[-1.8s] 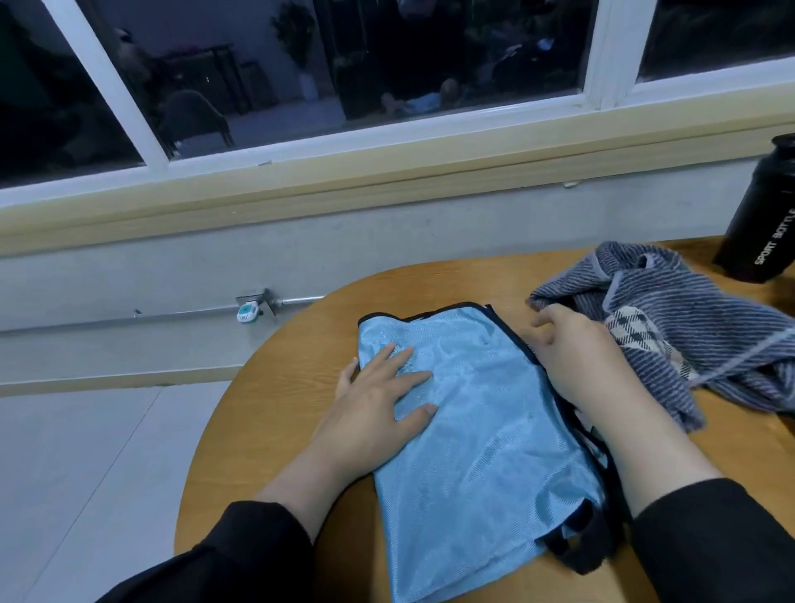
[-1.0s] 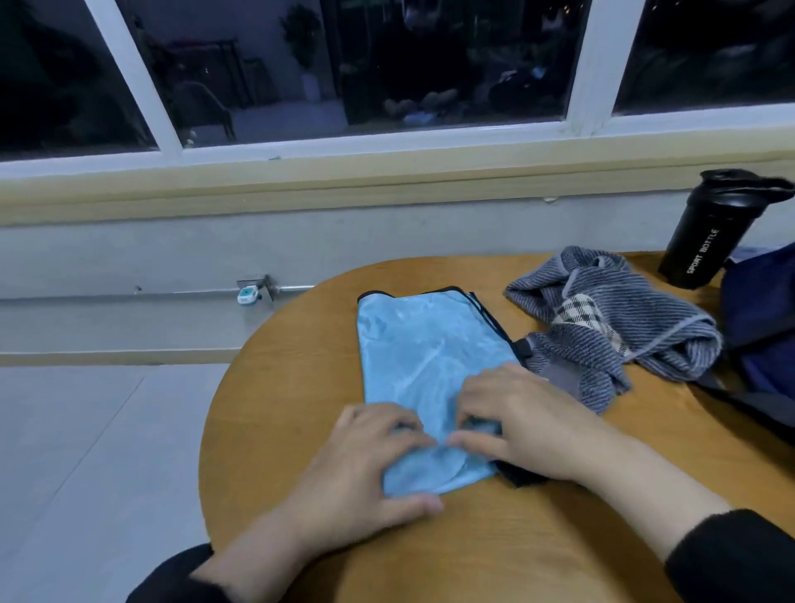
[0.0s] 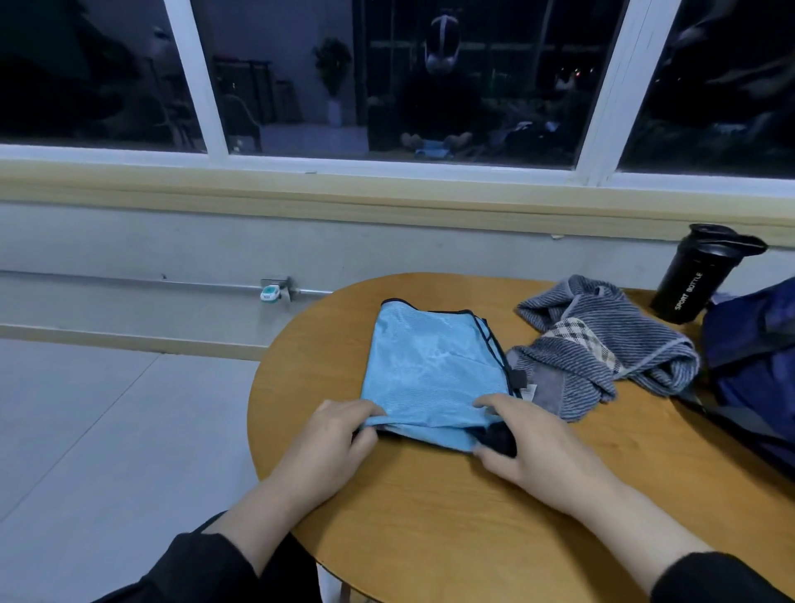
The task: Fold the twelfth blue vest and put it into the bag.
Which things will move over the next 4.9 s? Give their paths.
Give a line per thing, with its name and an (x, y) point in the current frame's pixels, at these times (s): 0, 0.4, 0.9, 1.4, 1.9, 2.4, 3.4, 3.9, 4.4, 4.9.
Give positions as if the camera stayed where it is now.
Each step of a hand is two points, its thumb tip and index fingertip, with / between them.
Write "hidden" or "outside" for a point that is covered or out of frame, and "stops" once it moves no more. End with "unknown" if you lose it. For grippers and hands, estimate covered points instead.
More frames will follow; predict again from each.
light blue vest with black trim: (435, 377) (433, 370) (449, 327) (427, 368) (434, 398) (406, 384) (428, 369) (424, 363) (431, 364) (421, 365)
left hand: (370, 419)/(387, 419) (367, 405)/(385, 402) (383, 155)/(383, 159) (365, 332)/(367, 338) (421, 372)/(415, 349) (378, 342)/(351, 305) (401, 360)/(405, 350) (396, 364)/(403, 351) (406, 370)/(397, 323) (391, 358)/(378, 316)
right hand: (468, 453)/(470, 399) (496, 427)/(480, 405) (522, 195)/(527, 206) (479, 338)/(471, 331) (436, 355)/(424, 344) (423, 368)/(442, 345) (453, 347)/(434, 343) (456, 366)/(445, 361) (467, 359)/(469, 367) (445, 375)/(451, 315)

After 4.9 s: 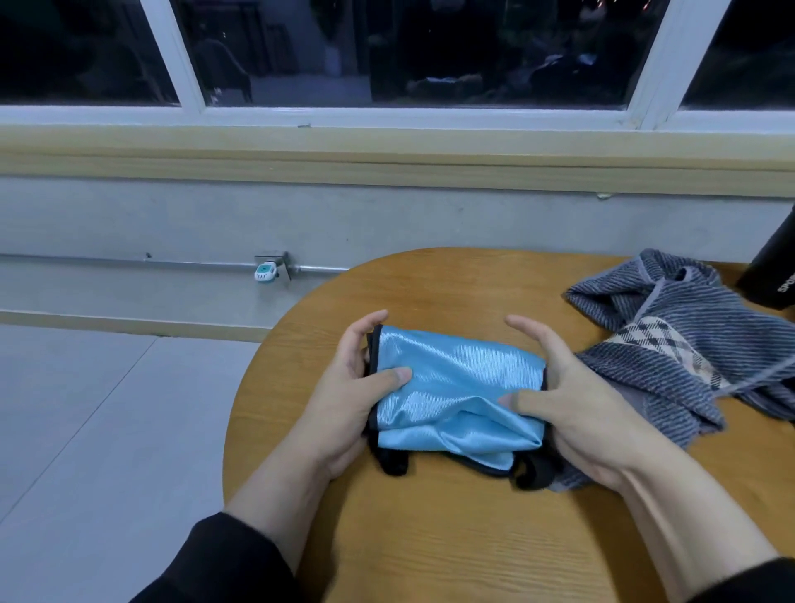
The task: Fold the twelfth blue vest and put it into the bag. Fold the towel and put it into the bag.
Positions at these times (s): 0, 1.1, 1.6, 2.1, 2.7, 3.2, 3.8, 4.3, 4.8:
light blue vest with black trim: (460, 400) outside hidden outside outside outside outside outside hidden
gray striped towel: (677, 346) (677, 346) (677, 346) (677, 346) (677, 346) (677, 346) (677, 346) (711, 331) (597, 357)
left hand: (413, 378)/(392, 318) outside outside outside outside outside outside (737, 360)/(742, 317) (529, 390)/(530, 359)
right hand: (488, 403)/(495, 318) outside unknown

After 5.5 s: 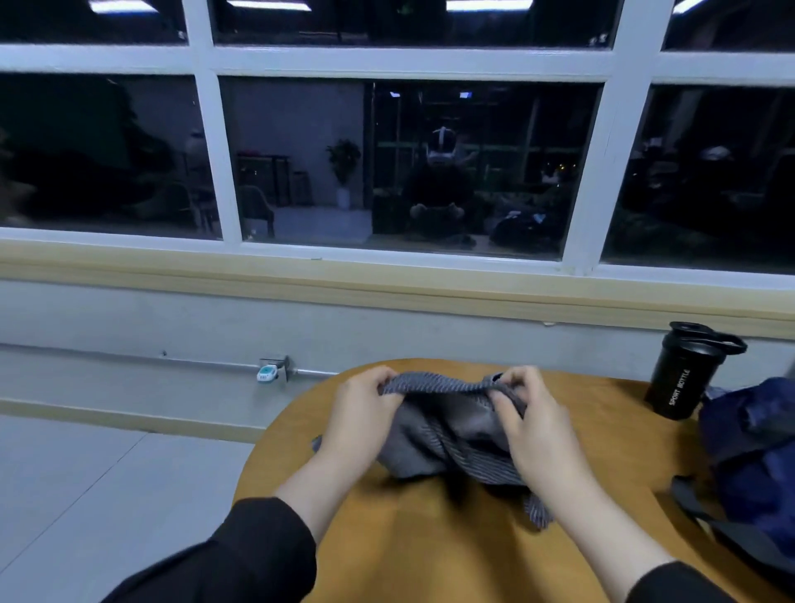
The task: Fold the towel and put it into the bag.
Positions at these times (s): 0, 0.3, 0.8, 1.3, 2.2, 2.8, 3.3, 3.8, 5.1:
gray striped towel: (447, 429) (485, 404) (480, 290) (453, 354) (496, 442) (469, 486) (477, 455) (472, 460) (477, 480)
left hand: (396, 393)/(402, 394) (393, 364)/(386, 371) (366, 218)/(398, 201) (388, 282)/(402, 295) (348, 373)/(357, 387) (365, 473)/(367, 496) (405, 386)/(406, 394) (407, 412)/(407, 395) (383, 411)/(384, 418)
right hand: (488, 398)/(499, 394) (557, 341)/(555, 362) (638, 230)/(614, 208) (576, 284)/(559, 289) (668, 425)/(647, 448) (565, 498)/(561, 522) (543, 406)/(535, 427) (546, 441)/(551, 419) (568, 435)/(566, 454)

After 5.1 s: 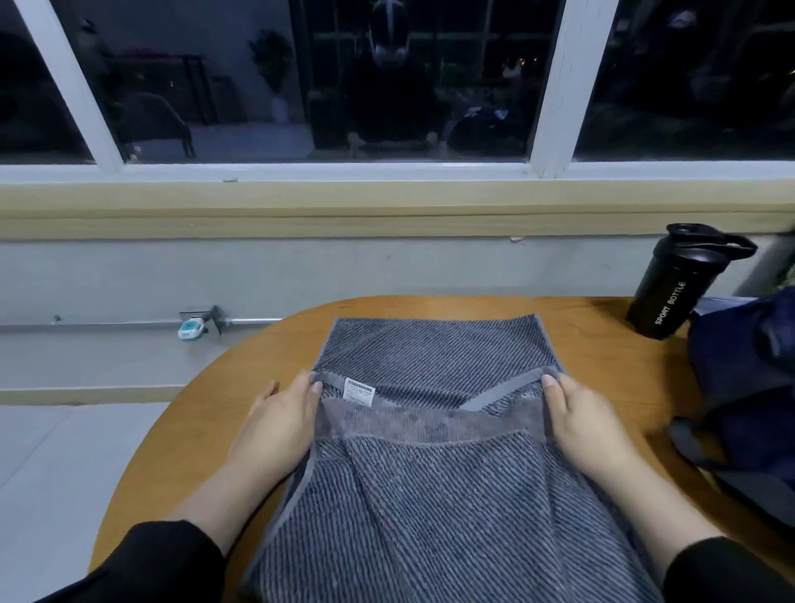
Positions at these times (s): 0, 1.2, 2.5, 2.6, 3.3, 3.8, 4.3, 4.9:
gray striped towel: (437, 460) (439, 435) (445, 498) (452, 501) (467, 330) (474, 429) (445, 412) (444, 482)
left hand: (311, 380)/(317, 386) (349, 332)/(332, 341) outside/(376, 544) outside/(358, 550) (168, 89)/(210, 132) (212, 134)/(247, 150) (287, 297)/(290, 312) (326, 429)/(328, 455)
right hand: (546, 379)/(543, 402) (533, 343)/(545, 350) outside/(527, 590) outside (766, 122)/(759, 140) outside/(794, 123) (600, 315)/(602, 310) (568, 432)/(559, 446)

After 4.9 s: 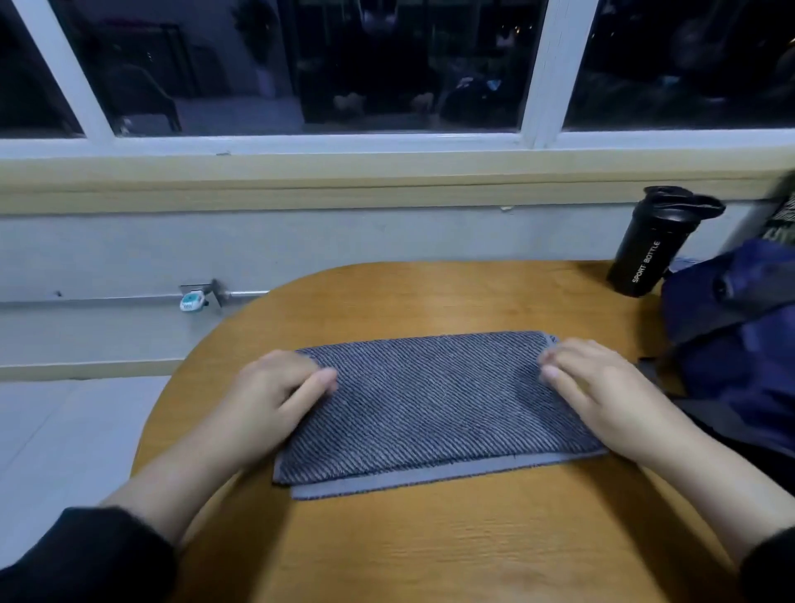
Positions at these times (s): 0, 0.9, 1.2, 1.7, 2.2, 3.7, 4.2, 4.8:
gray striped towel: (437, 410) (436, 413) (451, 399) (427, 391) (418, 410) (403, 384) (409, 281) (440, 394)
left hand: (333, 364)/(335, 391) (343, 373)/(329, 363) (332, 379)/(329, 391) (350, 492)/(365, 426) (372, 507)/(380, 455) (355, 356)/(355, 354) (346, 246)/(364, 237) (377, 290)/(384, 279)
right hand: (545, 367)/(538, 382) (499, 354)/(499, 320) (350, 448)/(352, 407) (436, 495)/(435, 445) (424, 527)/(428, 476) (430, 358)/(438, 327) (439, 275)/(423, 261) (448, 294)/(450, 282)

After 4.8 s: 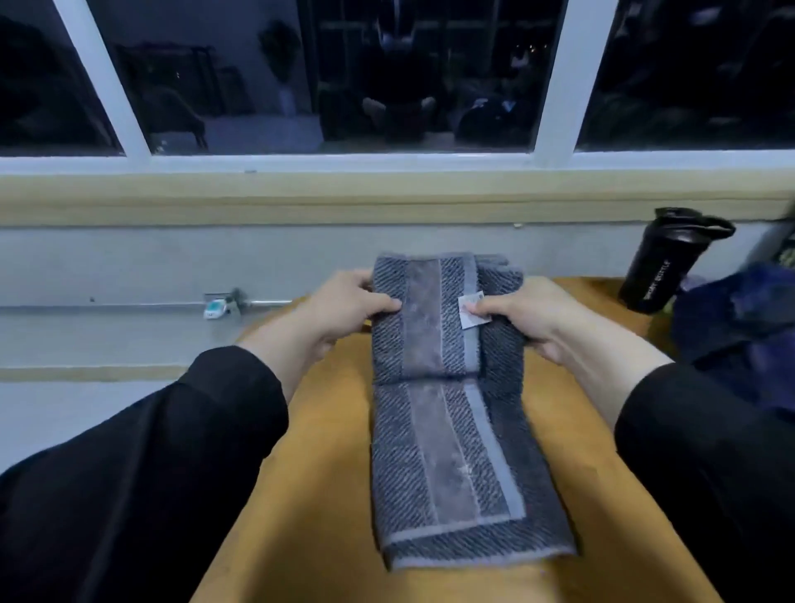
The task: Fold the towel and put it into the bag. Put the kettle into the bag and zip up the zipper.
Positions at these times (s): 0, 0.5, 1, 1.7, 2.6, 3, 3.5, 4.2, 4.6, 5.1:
gray striped towel: (453, 404) (450, 469) (459, 474) (441, 447) (452, 451) (529, 489) outside outside outside outside
navy purple duffel bag: (739, 329) (739, 329) (739, 329) (739, 329) (739, 329) (739, 329) (739, 329) outside outside outside
left hand: (395, 304)/(402, 294) (354, 490)/(393, 498) (442, 461)/(441, 409) (363, 462)/(385, 424) (451, 479)/(437, 432) (551, 429)/(512, 414) outside outside outside outside
right hand: (462, 309)/(464, 298) (554, 533)/(502, 489) (472, 447)/(467, 384) (488, 473)/(489, 427) (485, 434)/(552, 400) (516, 483)/(531, 429) outside outside outside outside

